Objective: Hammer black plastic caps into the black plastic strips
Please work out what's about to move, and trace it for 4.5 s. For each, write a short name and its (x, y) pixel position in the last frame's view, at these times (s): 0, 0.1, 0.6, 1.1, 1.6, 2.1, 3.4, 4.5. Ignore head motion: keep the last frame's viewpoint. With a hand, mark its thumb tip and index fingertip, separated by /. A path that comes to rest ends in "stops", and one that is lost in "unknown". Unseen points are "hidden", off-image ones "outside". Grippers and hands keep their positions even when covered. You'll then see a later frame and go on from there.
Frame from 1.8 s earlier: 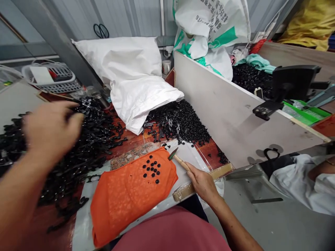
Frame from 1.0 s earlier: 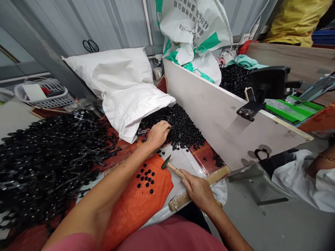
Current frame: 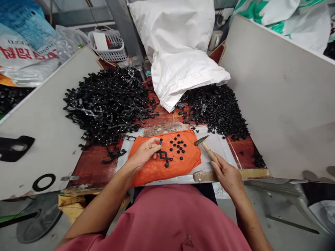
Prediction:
black plastic linked strip: (163, 155) (160, 157) (158, 158) (156, 159) (157, 162) (155, 162) (162, 152) (168, 155)
left hand: (162, 146)/(162, 144) (157, 147)/(158, 141) (156, 160)/(162, 160) (148, 153)/(157, 149) (155, 159)/(159, 161) (150, 159)/(153, 160) (166, 150)/(162, 149) (165, 148)/(165, 149)

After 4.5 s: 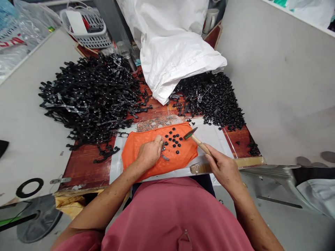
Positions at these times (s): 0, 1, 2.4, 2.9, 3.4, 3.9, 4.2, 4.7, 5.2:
small hammer with wooden handle: (202, 146) (182, 149) (202, 147) (202, 148) (202, 148) (199, 142) (184, 136) stops
black plastic linked strip: (164, 150) (163, 151) (161, 135) stops
right hand: (207, 155)/(204, 144) (190, 156)/(183, 145) (207, 156)/(204, 145) (207, 156)/(204, 146) (206, 156)/(205, 146) (205, 152)/(202, 140) (191, 145)/(185, 133) (189, 146)/(184, 133) (188, 146)/(181, 133)

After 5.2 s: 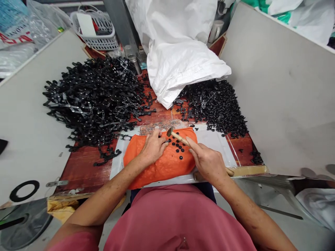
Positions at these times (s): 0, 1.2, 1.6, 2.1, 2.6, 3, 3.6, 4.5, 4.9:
small hammer with wooden handle: (186, 142) (206, 151) (206, 152) (206, 151) (188, 151) (190, 148) (199, 141) (209, 152) (209, 153)
black plastic linked strip: (165, 139) (164, 147) (167, 152) (167, 153) (167, 155) (168, 156) (166, 147) hidden hidden
left hand: (167, 142)/(166, 144) (164, 140)/(163, 148) (168, 142)/(165, 149) (168, 144)/(165, 149) (168, 144)/(165, 149) (168, 145)/(165, 149) (169, 141)/(166, 147) (81, 39)/(62, 22) (197, 102)/(194, 102)
right hand: (192, 151)/(186, 138) (213, 161)/(209, 149) (212, 161)/(209, 150) (212, 160)/(208, 149) (198, 159)/(192, 145) (198, 158)/(193, 145) (203, 154)/(199, 139) (216, 162)/(212, 151) (216, 163)/(211, 152)

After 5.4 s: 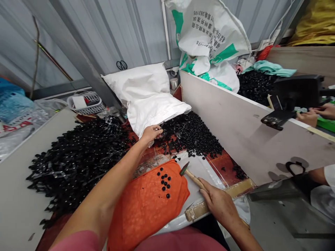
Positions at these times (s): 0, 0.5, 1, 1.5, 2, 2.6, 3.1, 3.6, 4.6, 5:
small hammer with wooden handle: (197, 181) (195, 179) (197, 181) (197, 181) (180, 190) (179, 190) (178, 192) (191, 195) (183, 199) (182, 197)
black plastic linked strip: (159, 132) (148, 172) (155, 195) (156, 195) (157, 195) (151, 195) (150, 185) (150, 212) (157, 212) (157, 212)
left hand: (164, 131)/(161, 131) (148, 172)/(149, 172) (155, 187)/(152, 198) (156, 189)/(153, 199) (157, 190)/(157, 199) (137, 192)/(137, 192) (151, 186)/(146, 192) (157, 199)/(155, 204) (164, 199)/(160, 203) (164, 198)/(160, 203)
right hand: (203, 189)/(198, 179) (203, 188)/(199, 178) (202, 189)/(200, 178) (203, 190)/(200, 178) (190, 199)/(182, 184) (189, 200)/(182, 185) (188, 201)/(180, 187) (201, 206)/(194, 190) (196, 208)/(187, 192) (195, 207)/(186, 191)

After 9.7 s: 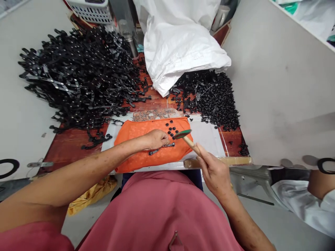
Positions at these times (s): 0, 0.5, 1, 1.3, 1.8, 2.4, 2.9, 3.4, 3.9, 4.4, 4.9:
small hammer with wooden handle: (193, 146) (188, 150) (189, 149) (190, 152) (189, 152) (188, 143) (178, 144) (171, 138) (157, 129) (184, 129) (182, 151)
black plastic linked strip: (160, 148) (158, 148) (157, 149) (158, 149) (160, 150) (168, 162) (163, 155) (147, 147) (124, 151) (147, 138) (153, 136)
left hand: (171, 143)/(163, 145) (171, 144)/(163, 145) (175, 147)/(164, 147) (175, 146)/(165, 147) (177, 146)/(166, 147) (180, 154)/(172, 159) (168, 146)/(164, 136) (147, 143)/(146, 150) (124, 142)/(125, 149) (147, 130)/(142, 136) (153, 126)/(150, 132)
right hand: (199, 159)/(196, 144) (198, 160)/(193, 147) (198, 160)/(193, 146) (197, 161)/(194, 148) (196, 163)/(192, 149) (186, 157)/(184, 152) (173, 156)/(174, 157) (175, 145)/(173, 142) (162, 134)/(165, 136) (186, 140)/(185, 131) (188, 158)/(183, 150)

